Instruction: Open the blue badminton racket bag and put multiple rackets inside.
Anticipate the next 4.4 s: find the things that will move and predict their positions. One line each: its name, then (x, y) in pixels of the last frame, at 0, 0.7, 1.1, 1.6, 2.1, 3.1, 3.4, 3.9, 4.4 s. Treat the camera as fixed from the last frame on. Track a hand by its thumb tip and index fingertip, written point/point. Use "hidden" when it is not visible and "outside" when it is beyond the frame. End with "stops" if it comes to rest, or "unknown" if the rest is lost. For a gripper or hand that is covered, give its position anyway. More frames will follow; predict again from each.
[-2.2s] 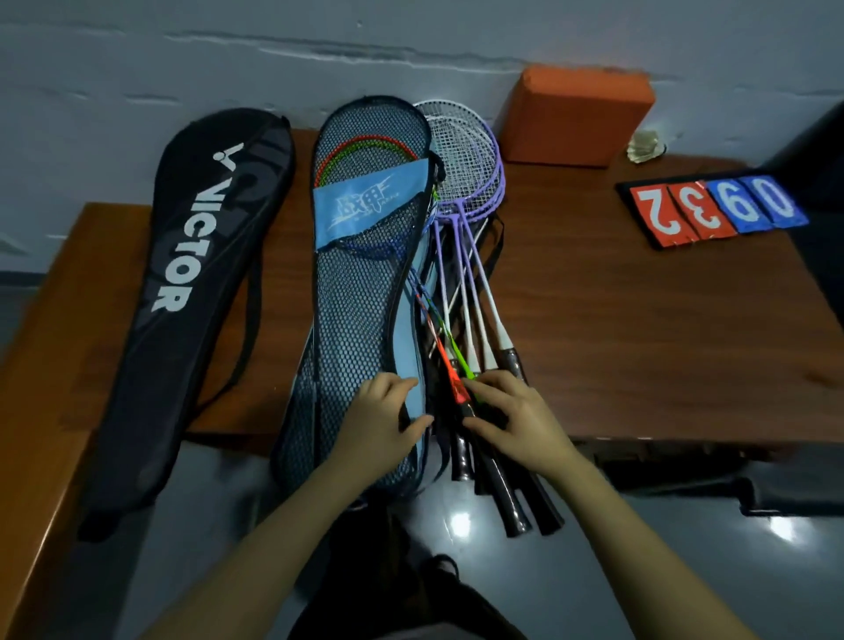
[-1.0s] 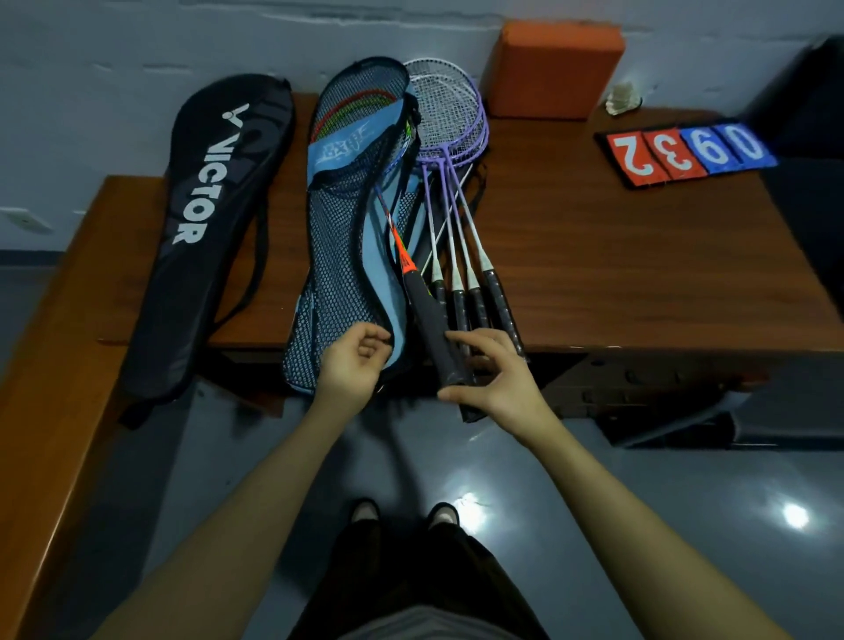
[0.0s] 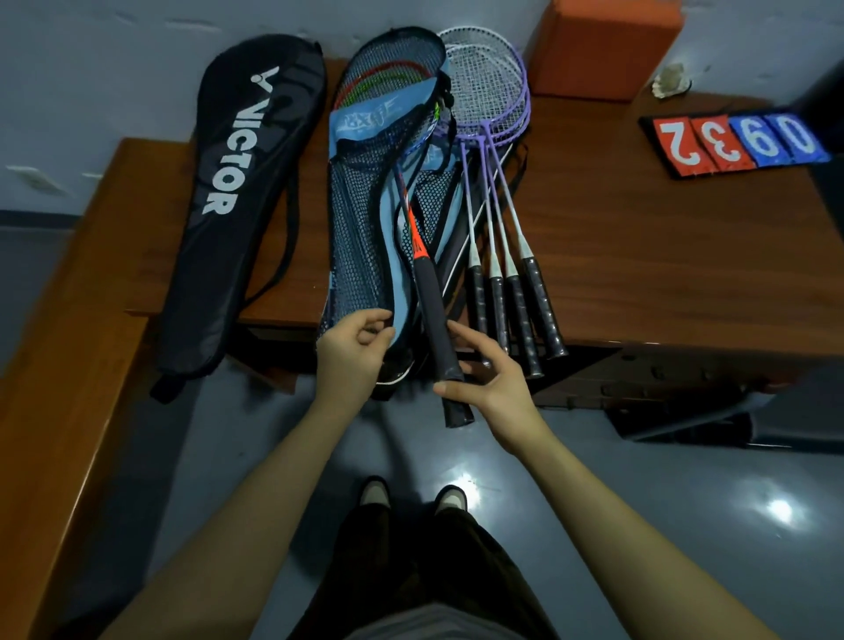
blue mesh racket bag: (373, 211) (373, 203) (369, 209) (374, 213) (381, 214) (453, 219) (439, 212) (416, 205) (414, 185)
red and green racket pair: (411, 222) (400, 212) (397, 212) (389, 207) (391, 195) (439, 222) (432, 229) (440, 254) (440, 254)
left hand: (390, 329)/(388, 313) (412, 314)/(411, 294) (402, 305)/(404, 289) (398, 311)/(403, 297) (406, 302)/(414, 287) (495, 332)/(502, 302) (472, 290)/(467, 262) (419, 151)/(416, 134) (425, 120)/(417, 116)
right hand: (434, 389)/(447, 327) (439, 370)/(438, 305) (442, 397)/(441, 339) (427, 368)/(445, 302) (423, 334)/(451, 296) (530, 337)/(540, 320) (510, 313)/(519, 299) (441, 171)/(457, 162) (436, 158)/(433, 154)

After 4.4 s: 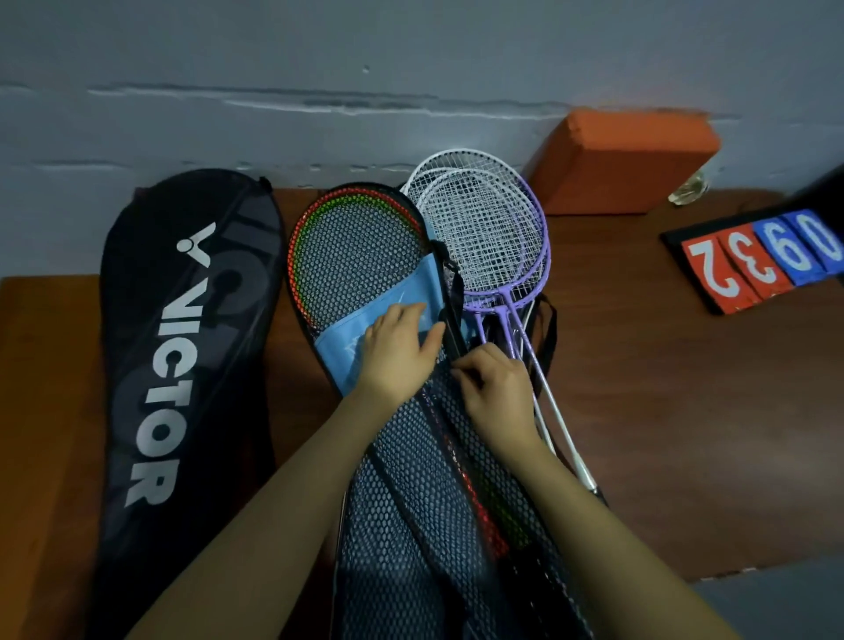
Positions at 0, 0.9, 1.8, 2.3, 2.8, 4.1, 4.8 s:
blue mesh racket bag: (435, 416) (449, 475) (442, 494) (438, 487) (438, 490) (463, 474) (485, 491)
red and green racket pair: (462, 455) (458, 509) (459, 515) (458, 512) (439, 505) (438, 469) (427, 446)
left hand: (438, 322)/(420, 301) (410, 368)/(403, 341) (409, 417)/(399, 378) (411, 400)/(397, 347) (404, 385)/(419, 371) (481, 383)/(484, 383) (558, 498)/(557, 496)
right hand: (460, 373)/(456, 370) (472, 422)/(479, 381) (425, 384)/(434, 347) (450, 403)/(442, 390) (450, 398)/(440, 389) (569, 498)/(557, 495) (606, 538)/(591, 533)

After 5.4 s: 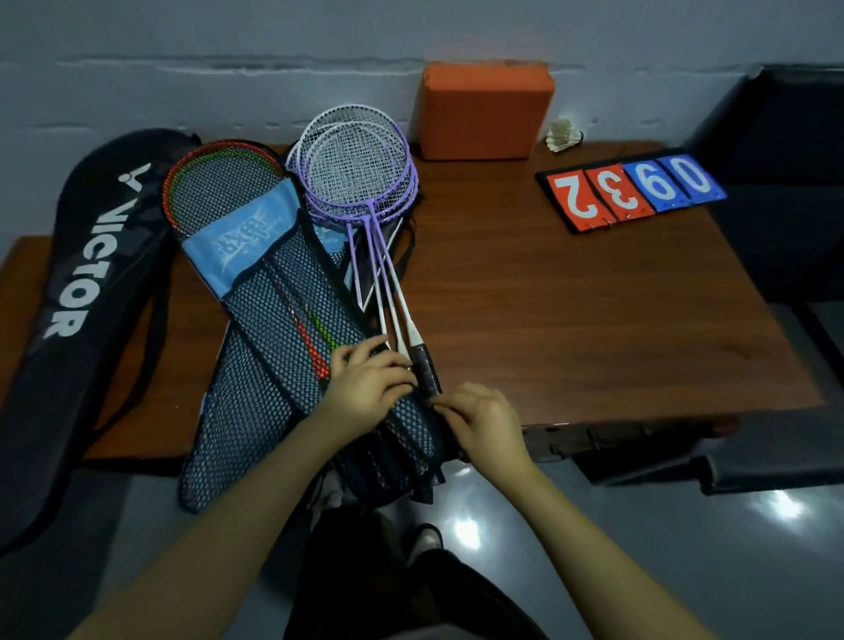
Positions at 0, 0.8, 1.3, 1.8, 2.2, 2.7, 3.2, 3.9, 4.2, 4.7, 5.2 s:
blue mesh racket bag: (306, 317) (313, 302) (310, 308) (297, 348) (257, 346) (77, 386) (17, 281) (64, 306) (36, 315) (58, 320) (60, 317)
red and green racket pair: (306, 326) (322, 306) (319, 311) (302, 350) (251, 343) (58, 381) outside (58, 313) (25, 326) (51, 324) (51, 326)
left hand: (411, 379)/(419, 376) (378, 360)/(355, 328) (360, 373)/(320, 339) (340, 424)/(294, 387) (270, 432)/(243, 390) (38, 486)/(3, 435) outside outside outside (34, 374)/(46, 335) (92, 325)/(101, 298)
right hand: (441, 405)/(430, 400) (442, 383)/(448, 355) (408, 374)/(398, 340) (386, 419)/(380, 376) (319, 419)/(314, 383) (100, 474)/(100, 431) (20, 317)/(19, 283) (58, 330)/(65, 296) (38, 345)/(54, 314) (76, 360)/(86, 323) (169, 332)/(185, 307)

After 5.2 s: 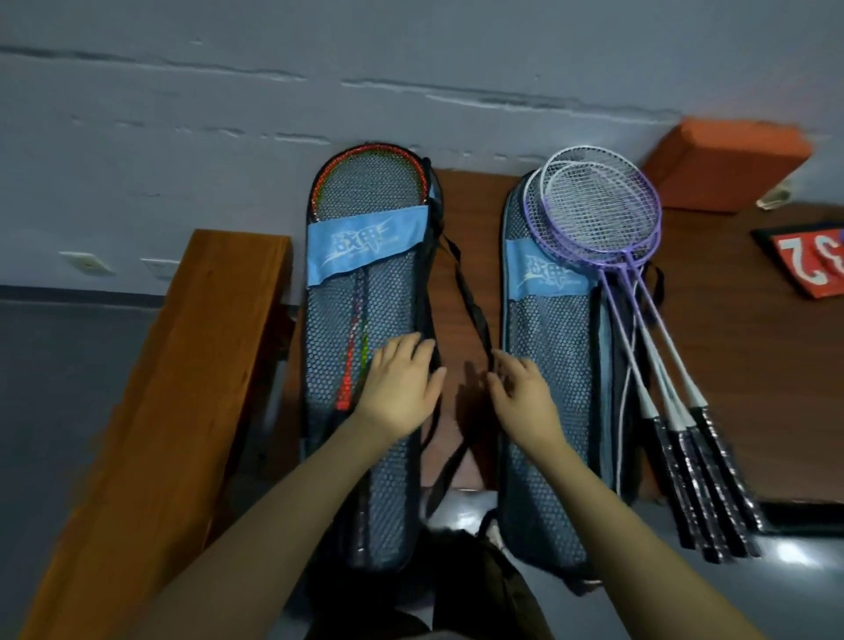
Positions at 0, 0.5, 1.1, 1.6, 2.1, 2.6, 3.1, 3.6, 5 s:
blue mesh racket bag: (554, 363) (554, 363) (556, 357) (532, 358) (511, 370) (526, 355) (514, 370) (535, 382) (527, 379)
left hand: (441, 363)/(429, 332) (552, 371)/(523, 342) (528, 317)/(520, 295) (508, 330)/(499, 300) (488, 322)/(474, 301) (491, 294)/(484, 264) (461, 301)/(445, 277) (567, 316)/(554, 302) (522, 325)/(512, 295)
right hand: (490, 373)/(493, 347) (602, 377)/(600, 350) (605, 363)/(597, 332) (570, 365)/(557, 338) (544, 358)/(567, 333) (565, 334)/(569, 302) (553, 320)/(555, 277) (570, 365)/(571, 329) (584, 357)/(580, 329)

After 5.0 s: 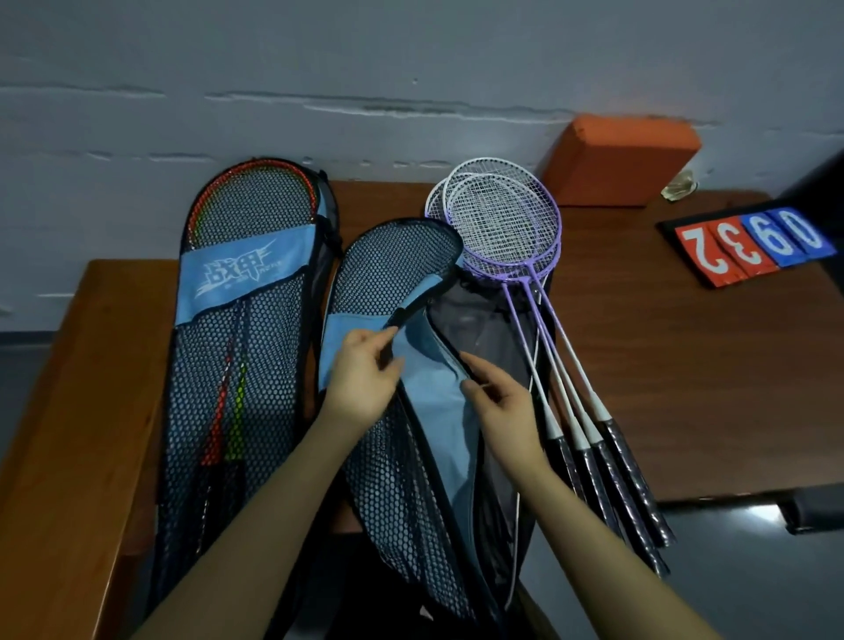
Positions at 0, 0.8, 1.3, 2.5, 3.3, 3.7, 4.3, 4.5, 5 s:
blue mesh racket bag: (409, 409) (432, 392) (449, 397) (446, 403) (436, 368) (459, 353) (485, 359) (486, 364) (478, 362)
pair of purple-white rackets: (557, 340) (560, 337) (579, 330) (580, 337) (580, 337) (580, 337) (579, 329) (578, 332) (569, 337)
pair of purple-white rackets: (533, 351) (533, 351) (558, 341) stops
left hand: (397, 353)/(389, 320) (453, 370)/(439, 326) (465, 371)/(451, 328) (431, 330)/(419, 286) (380, 295)/(370, 242) (423, 285)/(430, 260) (472, 303)/(460, 273) (474, 306)/(462, 277) (467, 310)/(455, 281)
right hand: (464, 381)/(459, 352) (545, 399)/(541, 379) (565, 392)/(571, 384) (489, 361)/(502, 333) (475, 275)/(471, 245) (485, 261)/(480, 240) (582, 343)/(587, 330) (578, 348)/(572, 335) (573, 347)/(569, 342)

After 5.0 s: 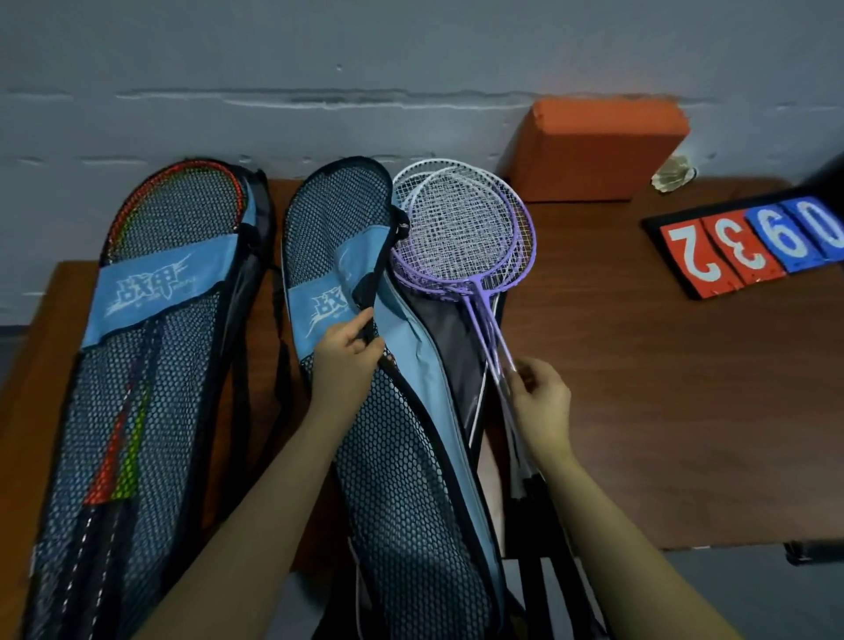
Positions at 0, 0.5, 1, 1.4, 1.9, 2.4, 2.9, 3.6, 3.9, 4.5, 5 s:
blue mesh racket bag: (389, 396) (385, 391) (387, 387) (386, 394) (396, 398) (403, 397) (408, 404) (405, 399) (403, 399) (398, 397) (375, 391)
pair of purple-white rackets: (506, 363) (497, 350) (522, 337) (548, 306) (550, 353) (571, 439) (578, 437) (561, 482) (555, 479) (536, 476) (473, 453)
left hand: (377, 337)/(367, 304) (376, 332)/(365, 299) (378, 327)/(366, 294) (375, 323)/(363, 291) (389, 318)/(379, 286) (413, 310)/(395, 273) (415, 314)/(398, 273) (426, 332)/(416, 279) (426, 322)/(412, 274) (421, 327)/(412, 278) (388, 334)/(385, 303)
right hand: (512, 374)/(509, 368) (488, 353)/(489, 349) (510, 339)/(510, 327) (541, 300)/(528, 287) (542, 349)/(533, 338) (555, 433)/(548, 435) (560, 428)/(552, 423) (543, 469)/(523, 444) (541, 461)/(520, 449) (513, 460)/(506, 468) (456, 438)/(448, 436)

